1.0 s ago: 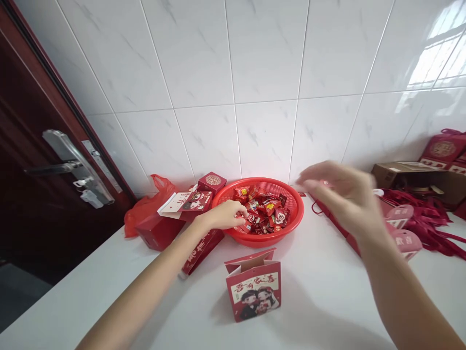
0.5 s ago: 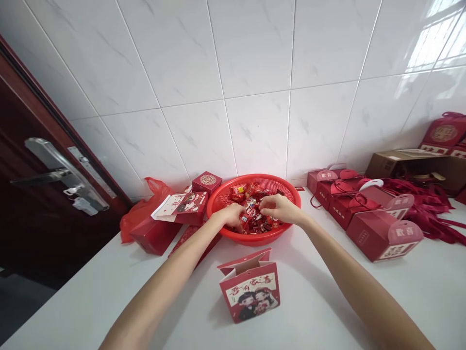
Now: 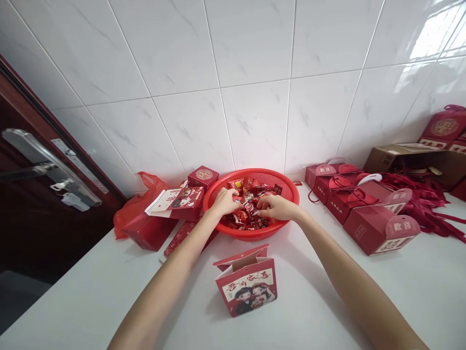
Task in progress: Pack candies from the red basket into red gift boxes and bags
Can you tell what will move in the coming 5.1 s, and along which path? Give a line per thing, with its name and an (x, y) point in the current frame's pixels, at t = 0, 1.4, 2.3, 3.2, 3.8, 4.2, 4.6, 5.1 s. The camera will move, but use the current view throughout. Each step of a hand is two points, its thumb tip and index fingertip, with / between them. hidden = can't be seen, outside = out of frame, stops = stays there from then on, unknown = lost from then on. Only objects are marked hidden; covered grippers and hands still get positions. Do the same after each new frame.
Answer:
handful of red wrapped candies: (258, 212) (257, 202) (263, 192) (276, 184) (275, 184) (276, 184) (274, 184) (269, 187)
left hand: (240, 206)/(239, 195) (239, 229)/(251, 223) (262, 195)/(266, 190) (261, 228)/(271, 220) (264, 225)/(271, 211) (256, 203)/(264, 204) (253, 193)/(258, 190) (264, 194)/(264, 185)
right hand: (258, 213)/(258, 213) (261, 205)/(258, 200) (260, 194)/(264, 194) (268, 188)/(269, 184) (268, 189)/(270, 185) (269, 188)/(270, 185) (268, 183)/(271, 188) (264, 186)/(268, 190)

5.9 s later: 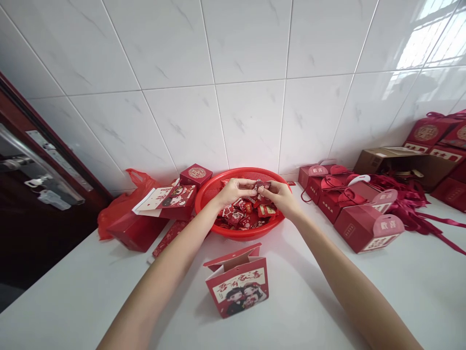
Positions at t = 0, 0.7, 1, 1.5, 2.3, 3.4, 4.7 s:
handful of red wrapped candies: (262, 188) (272, 183) (272, 183) (272, 183) (270, 184) (268, 184) (265, 188)
left hand: (259, 193)/(260, 185) (254, 224)/(267, 217) (257, 212)/(264, 200) (264, 195)/(259, 197) (266, 215)/(263, 209) (255, 191)/(257, 191) (245, 220)/(255, 217)
right hand: (257, 188)/(261, 192) (271, 177)/(273, 179) (270, 177)/(274, 181) (270, 177)/(273, 180) (269, 179)/(271, 180) (267, 178)/(268, 182) (263, 181)/(266, 186)

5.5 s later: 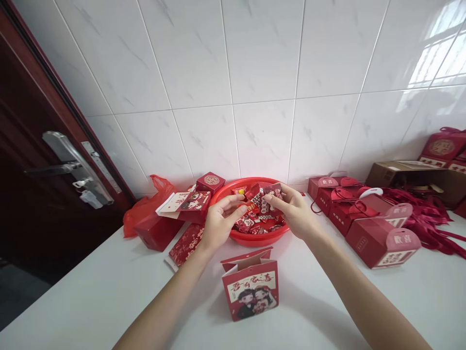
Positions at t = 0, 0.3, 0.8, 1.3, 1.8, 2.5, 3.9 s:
red gift box with cartoon couple: (252, 288) (252, 288) (252, 266) (254, 269) (254, 269) (254, 272) (258, 257)
handful of red wrapped candies: (269, 196) (273, 202) (272, 216) (259, 224) (258, 228) (249, 243) hidden
left hand: (250, 206)/(246, 198) (241, 228)/(239, 225) (243, 252)/(252, 238) (247, 257)/(245, 248) (246, 258)/(254, 232) (247, 258)/(254, 235) (238, 229)/(242, 215)
right hand: (264, 196)/(268, 198) (267, 197)/(274, 201) (265, 219)/(268, 214) (254, 233)/(269, 234) (253, 228)/(259, 235) (244, 248)/(236, 245) (264, 214)/(266, 225)

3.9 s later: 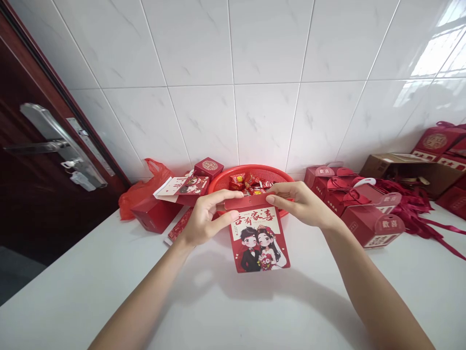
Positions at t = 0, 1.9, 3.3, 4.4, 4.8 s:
red floral gift box with gold characters: (181, 226) (192, 229) (250, 248) stops
left hand: (239, 210)/(244, 196) (183, 232)/(173, 236) (232, 231)/(232, 214) (246, 221)/(234, 233) (240, 199)/(242, 205)
right hand: (266, 195)/(267, 207) (348, 196)/(347, 198) (254, 245)/(265, 234) (262, 220)/(280, 231) (276, 184)/(279, 195)

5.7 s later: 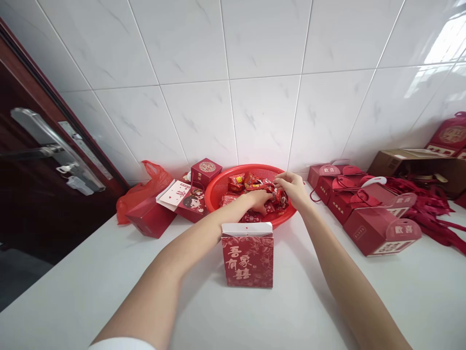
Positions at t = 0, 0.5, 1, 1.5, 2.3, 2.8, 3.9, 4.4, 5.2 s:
handful of red wrapped candies: (280, 194) (278, 194) (265, 186) (273, 184) (274, 180) (275, 181) (272, 179) (287, 175) (282, 180)
left hand: (266, 214)/(272, 205) (264, 219)/(264, 210) (271, 193)/(263, 188) (271, 180)/(258, 189) (268, 185)/(259, 193) (247, 206)/(260, 201) (268, 182)/(268, 174) (272, 217)/(284, 211) (274, 188)/(262, 191)
right hand: (275, 179)/(275, 179) (275, 181)/(274, 182) (265, 183)/(268, 185) (272, 178)/(275, 180) (270, 180)/(273, 179) (273, 182)/(275, 179) (270, 177)/(271, 180) (283, 169)/(285, 172) (279, 172)/(279, 173)

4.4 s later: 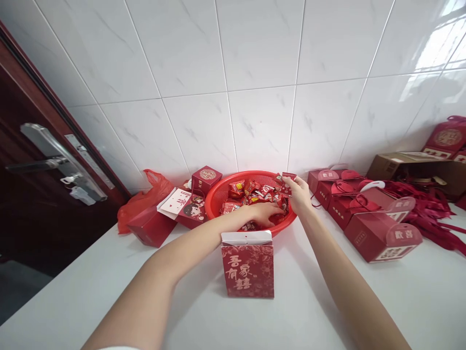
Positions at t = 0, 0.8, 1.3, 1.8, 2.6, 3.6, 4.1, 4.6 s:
handful of red wrapped candies: (286, 182) (281, 186) (278, 186) (280, 187) (279, 187) (278, 188) (278, 187) (273, 186)
left hand: (273, 224)/(285, 217) (273, 195)/(262, 198) (261, 195)/(268, 197) (244, 203)/(246, 202) (239, 216)/(241, 214) (255, 235)/(261, 226) (262, 203)/(258, 196) (262, 191)/(258, 185)
right hand: (282, 176)/(284, 179) (277, 179)/(278, 180) (276, 179)/(275, 180) (279, 181)/(278, 182) (278, 182)/(277, 183) (277, 182)/(276, 184) (277, 182)/(277, 184) (272, 186)/(273, 184)

